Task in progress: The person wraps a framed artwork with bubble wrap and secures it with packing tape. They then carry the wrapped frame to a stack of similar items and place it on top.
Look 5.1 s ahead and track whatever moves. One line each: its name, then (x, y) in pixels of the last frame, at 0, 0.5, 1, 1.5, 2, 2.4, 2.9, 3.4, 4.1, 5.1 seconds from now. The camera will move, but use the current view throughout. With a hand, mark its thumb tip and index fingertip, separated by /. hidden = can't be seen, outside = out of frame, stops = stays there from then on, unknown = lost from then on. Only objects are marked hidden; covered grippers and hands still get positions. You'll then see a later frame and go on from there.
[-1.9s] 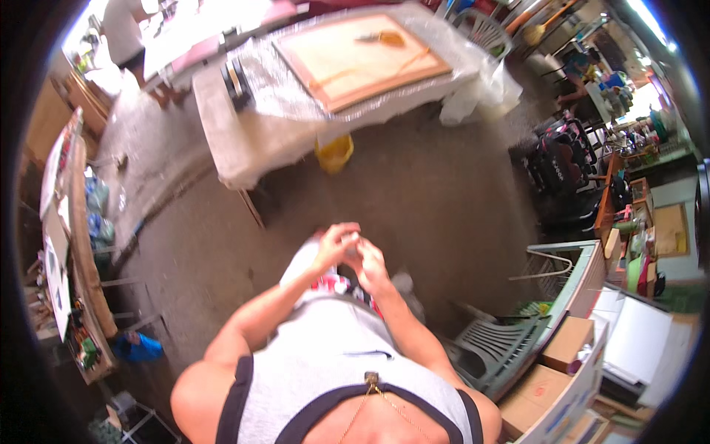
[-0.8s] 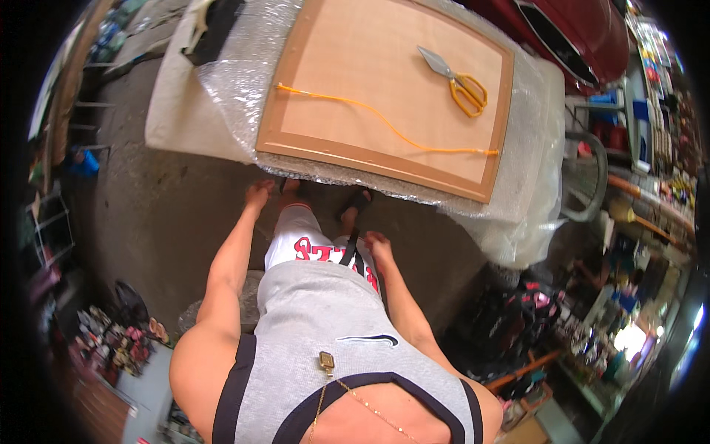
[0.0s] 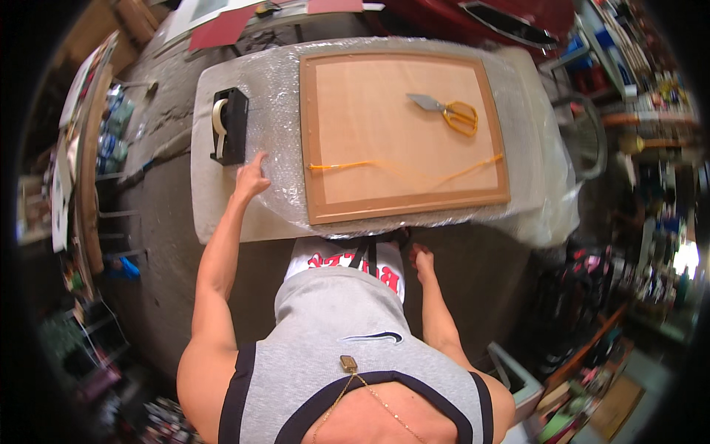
black tape dispenser: (229, 125) (229, 125) (233, 121) (204, 135) (213, 156) stops
bubble wrap sheet: (383, 133) (365, 152) (358, 143) (357, 142) (357, 139) (352, 136) (343, 135) (332, 136) (321, 135) (328, 137)
left hand: (263, 181)/(265, 156) (216, 232)/(221, 232) (254, 152)/(221, 140) (217, 163)/(194, 155) (261, 218)/(261, 200) (349, 190)/(360, 183) (327, 204)/(339, 207) (320, 209)/(334, 202) (320, 204)/(335, 201) (318, 203)/(337, 200)
right hand: (414, 247)/(412, 245) (347, 227)/(338, 233) (335, 219)/(328, 231) (335, 224)/(335, 232) (339, 224)/(337, 229) (334, 221)/(333, 226) (322, 206)/(331, 205) (258, 223)/(266, 219) (235, 221)/(254, 219) (261, 215)/(267, 205)

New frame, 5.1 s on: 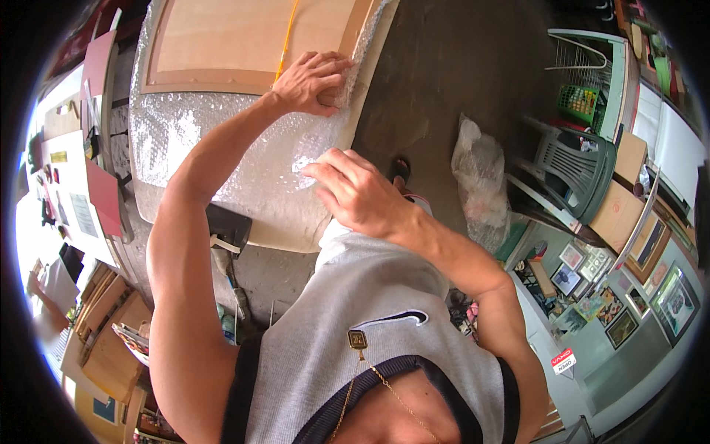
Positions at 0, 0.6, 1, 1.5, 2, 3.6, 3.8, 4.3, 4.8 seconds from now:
bubble wrap sheet: (250, 72) (268, 43) (278, 26) (290, 25) (287, 11) (285, 25) (278, 27) (282, 26) (277, 33)
left hand: (330, 107)/(337, 82) (369, 39)/(359, 38) (368, 34)/(360, 36) (358, 30)/(357, 30) (375, 16)/(363, 22) (375, 15)/(360, 17) (374, 13)/(360, 13) (377, 1)/outside outside
right hand: (324, 192)/(313, 179) (374, 66)/(355, 56) (379, 27)/(371, 17) (382, 17)/(380, 11) (383, 17)/(379, 12) (378, 15)/outside (375, 14)/outside (340, 122)/(344, 117) (232, 255)/(238, 248)

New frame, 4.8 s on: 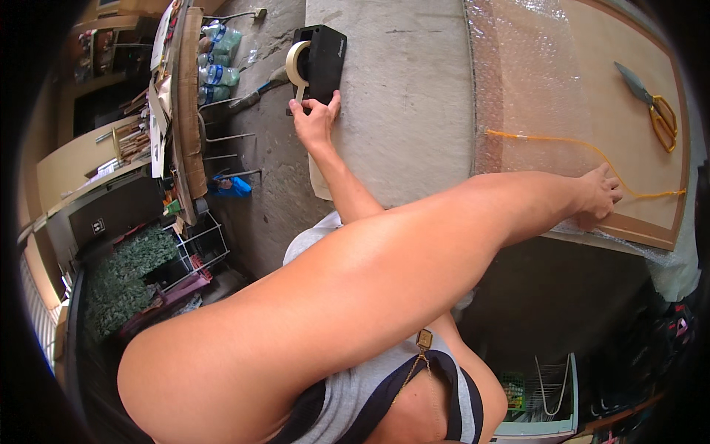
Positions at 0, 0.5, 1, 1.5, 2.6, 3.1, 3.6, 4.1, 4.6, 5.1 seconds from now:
strip of tape: (298, 95) (417, 146) (561, 240) (582, 237) (576, 232) (575, 230) (574, 223) stops
left hand: (587, 220)/(600, 210) (580, 221)/(594, 217) (583, 210)/(591, 199) (576, 204)/(583, 200) (566, 205)/(573, 202) (567, 207)/(574, 202) (573, 201)/(577, 198) (572, 201)/(578, 194) (587, 222)/(610, 201) (321, 154)/(303, 128)
right hand: (290, 104)/(298, 107) (311, 122)/(315, 112) (546, 221)/(539, 226) (568, 215)/(566, 225) (563, 226)/(553, 230) (563, 221)/(553, 227) (561, 220)/(556, 231) (552, 221)/(559, 211) (419, 209)/(430, 191) (310, 102)/(322, 103)

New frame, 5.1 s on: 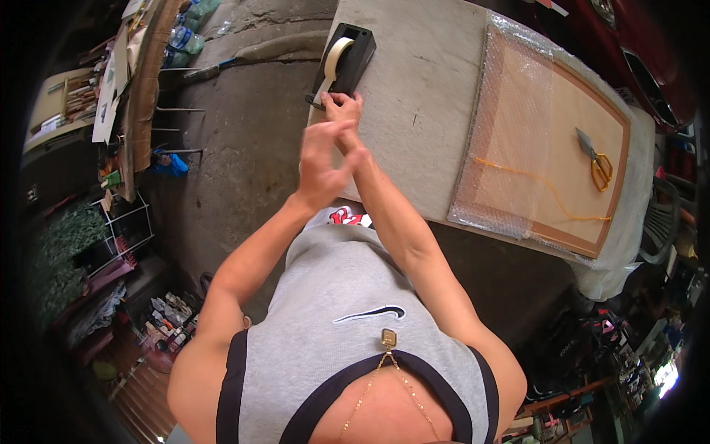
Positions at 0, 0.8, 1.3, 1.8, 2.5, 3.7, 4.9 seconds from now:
wooden picture frame with orange cord: (549, 150) (549, 150) (549, 150) (549, 150) (549, 150) (559, 161) (540, 138)
bubble wrap sheet: (516, 144) (516, 144) (516, 144) (516, 144) (516, 144) (535, 157) (512, 162)
yellow-handled scissors: (595, 159) (595, 159) (595, 159) (595, 159) (595, 159) (595, 159) (565, 109)
strip of tape: (527, 232) (527, 232) (527, 232) (527, 232) (527, 232) (527, 232) (543, 230)
strip of tape: (324, 91) (409, 170) (484, 220) (479, 226) (475, 223) hidden hidden
left hand: (364, 153)/(353, 126) (394, 152)/(395, 134) (484, 219)/(487, 212) (484, 219)/(485, 209) (483, 219)/(482, 210) (541, 48)/(536, 31) (460, 30)/(449, 30)
right hand: (322, 95)/(328, 98) (410, 170)/(411, 172) (485, 219)/(485, 230) (481, 228)/(472, 227) (473, 218)/(459, 229) (544, 247)/(542, 244) (584, 197)/(575, 202)

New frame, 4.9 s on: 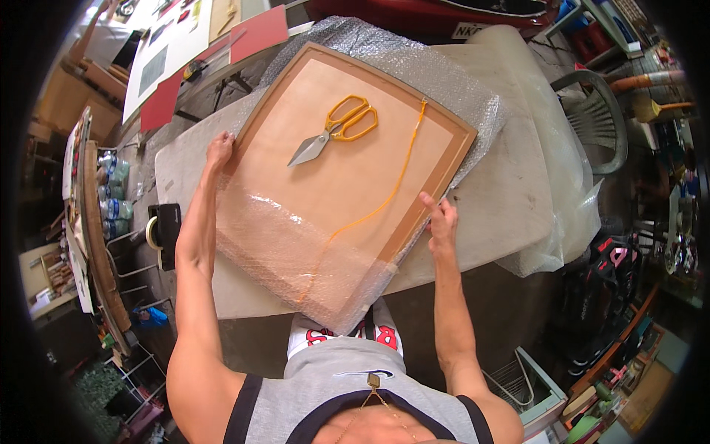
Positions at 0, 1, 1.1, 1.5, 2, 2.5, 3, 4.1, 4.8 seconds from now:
wooden picture frame with orange cord: (338, 178) (321, 217) stops
bubble wrap sheet: (311, 228) (331, 260) (332, 259) (338, 261) (352, 281) (358, 275) (351, 276) (354, 279) (356, 280)
yellow-handled scissors: (331, 132) (284, 167) stops
left hand: (232, 134)/(230, 139) (238, 255)/(220, 248) (248, 272)/(222, 260) (255, 310)/(253, 302) (280, 332)/(280, 332) (279, 323)/(280, 323) (288, 325)/(287, 325) (340, 330)/(345, 327) (342, 342)/(345, 343)
right hand: (424, 197)/(430, 206) (378, 150)/(405, 128) (364, 185)/(386, 159) (285, 297)/(280, 273) (287, 311)/(281, 303) (290, 321)/(263, 307) (279, 323)/(280, 312) (284, 318)/(280, 309) (284, 318)/(277, 307)

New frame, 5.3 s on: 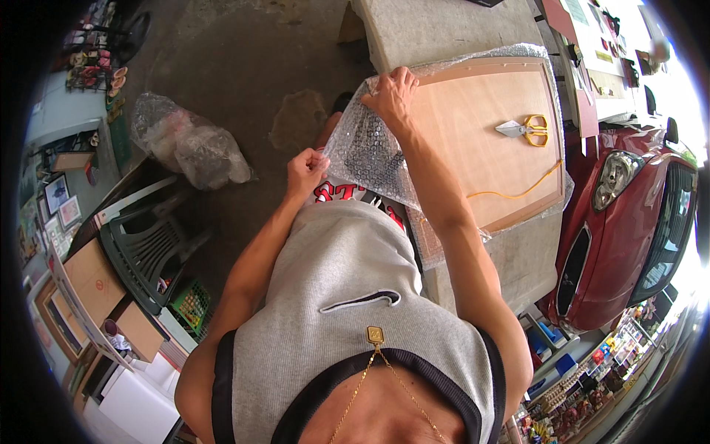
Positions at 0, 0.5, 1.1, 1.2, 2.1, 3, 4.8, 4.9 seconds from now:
bubble wrap sheet: (405, 172) (420, 171) (432, 146) stops
left hand: (327, 161)/(323, 161) (393, 111)/(398, 109) (440, 66)/(448, 64) (439, 67)/(446, 60) (434, 70)/(433, 67) (434, 74)/(428, 73) stops
right hand: (365, 99)/(382, 80) (381, 96)/(384, 81) (434, 85)/(432, 78) (435, 85)/(433, 79) (436, 77)/(441, 72) (452, 21)/(453, 24) (434, 81)/(436, 79) (434, 80)/(436, 79)

